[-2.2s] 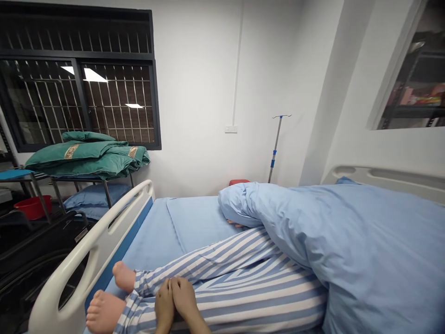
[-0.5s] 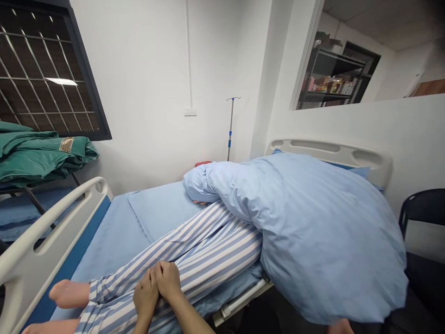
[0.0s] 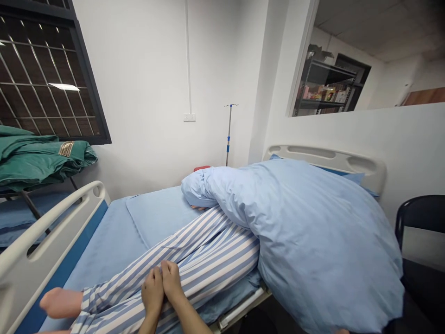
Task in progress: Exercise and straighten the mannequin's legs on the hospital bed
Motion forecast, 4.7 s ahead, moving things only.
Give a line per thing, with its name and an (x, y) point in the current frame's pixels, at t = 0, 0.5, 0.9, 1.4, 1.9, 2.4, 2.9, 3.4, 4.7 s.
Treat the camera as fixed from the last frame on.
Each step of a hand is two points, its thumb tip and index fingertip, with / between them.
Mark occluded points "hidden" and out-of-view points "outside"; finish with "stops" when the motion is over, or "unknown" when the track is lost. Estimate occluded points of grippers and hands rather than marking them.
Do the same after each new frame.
left hand: (158, 266)/(162, 274) (161, 277)/(163, 272) (167, 273)/(169, 277) (174, 270)/(178, 267) (179, 267)/(180, 272) (187, 253)/(188, 264) (190, 260)/(191, 263) (195, 259)/(196, 265) (203, 256)/(203, 260)
right hand: (163, 261)/(163, 275) (163, 266)/(163, 276) (174, 260)/(174, 274) (180, 253)/(181, 265) (185, 257)/(185, 267) (192, 247)/(193, 260) (191, 247)/(195, 258) (198, 247)/(199, 259) (207, 246)/(208, 256)

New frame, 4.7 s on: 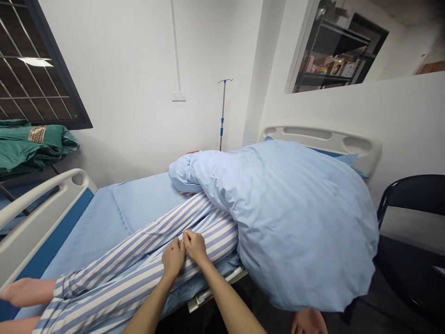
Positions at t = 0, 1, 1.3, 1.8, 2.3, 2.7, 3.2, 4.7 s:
mannequin leg in striped pajamas: (153, 276) (157, 272) (160, 268) (164, 263) (165, 265) (165, 266) (164, 268) (143, 281)
left hand: (182, 241)/(182, 244) (190, 238)/(191, 239) (191, 236)/(193, 241) (193, 228)/(197, 233) (198, 231)/(199, 234) (198, 228)/(202, 234) (204, 226)/(208, 231) (76, 299)/(88, 294)
right hand: (185, 231)/(186, 241) (191, 225)/(192, 234) (194, 224)/(195, 234) (197, 221)/(198, 232) (200, 224)/(201, 231) (203, 221)/(204, 230) (207, 218)/(210, 228) (61, 291)/(66, 305)

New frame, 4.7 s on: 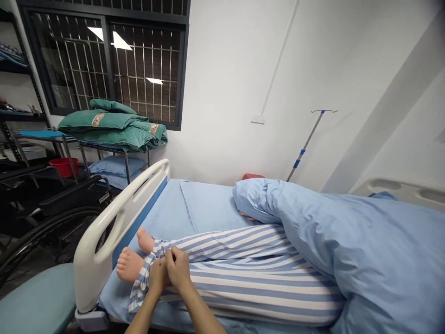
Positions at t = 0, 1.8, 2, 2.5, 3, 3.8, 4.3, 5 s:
mannequin leg in striped pajamas: (222, 286) (215, 285) (220, 284) (214, 283) (217, 283) (213, 282) (212, 286) (209, 286)
left hand: (166, 262)/(170, 262) (178, 257)/(179, 262) (186, 247)/(185, 258) (193, 259)/(193, 259) (194, 261)/(193, 264) (203, 258)/(203, 264) (208, 262)/(207, 268) (220, 258)/(221, 267)
right hand: (170, 251)/(171, 265) (187, 254)/(185, 266) (192, 249)/(192, 262) (200, 250)/(195, 260) (202, 257)/(199, 266) (210, 252)/(208, 265) (216, 255)/(216, 267) (227, 251)/(227, 264)

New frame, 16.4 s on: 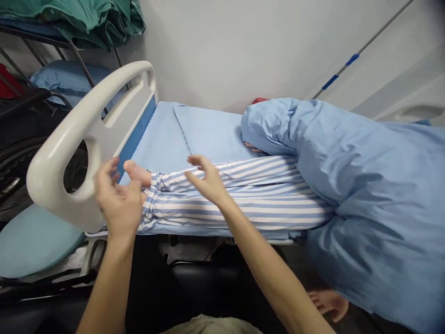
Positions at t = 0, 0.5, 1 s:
mannequin leg in striped pajamas: (222, 174) (210, 171) (215, 172)
left hand: (133, 180)/(118, 166) (139, 163)/(126, 156) (139, 164)/(131, 161)
right hand: (189, 171)/(189, 157) (156, 189)/(156, 176) (156, 189)/(157, 175)

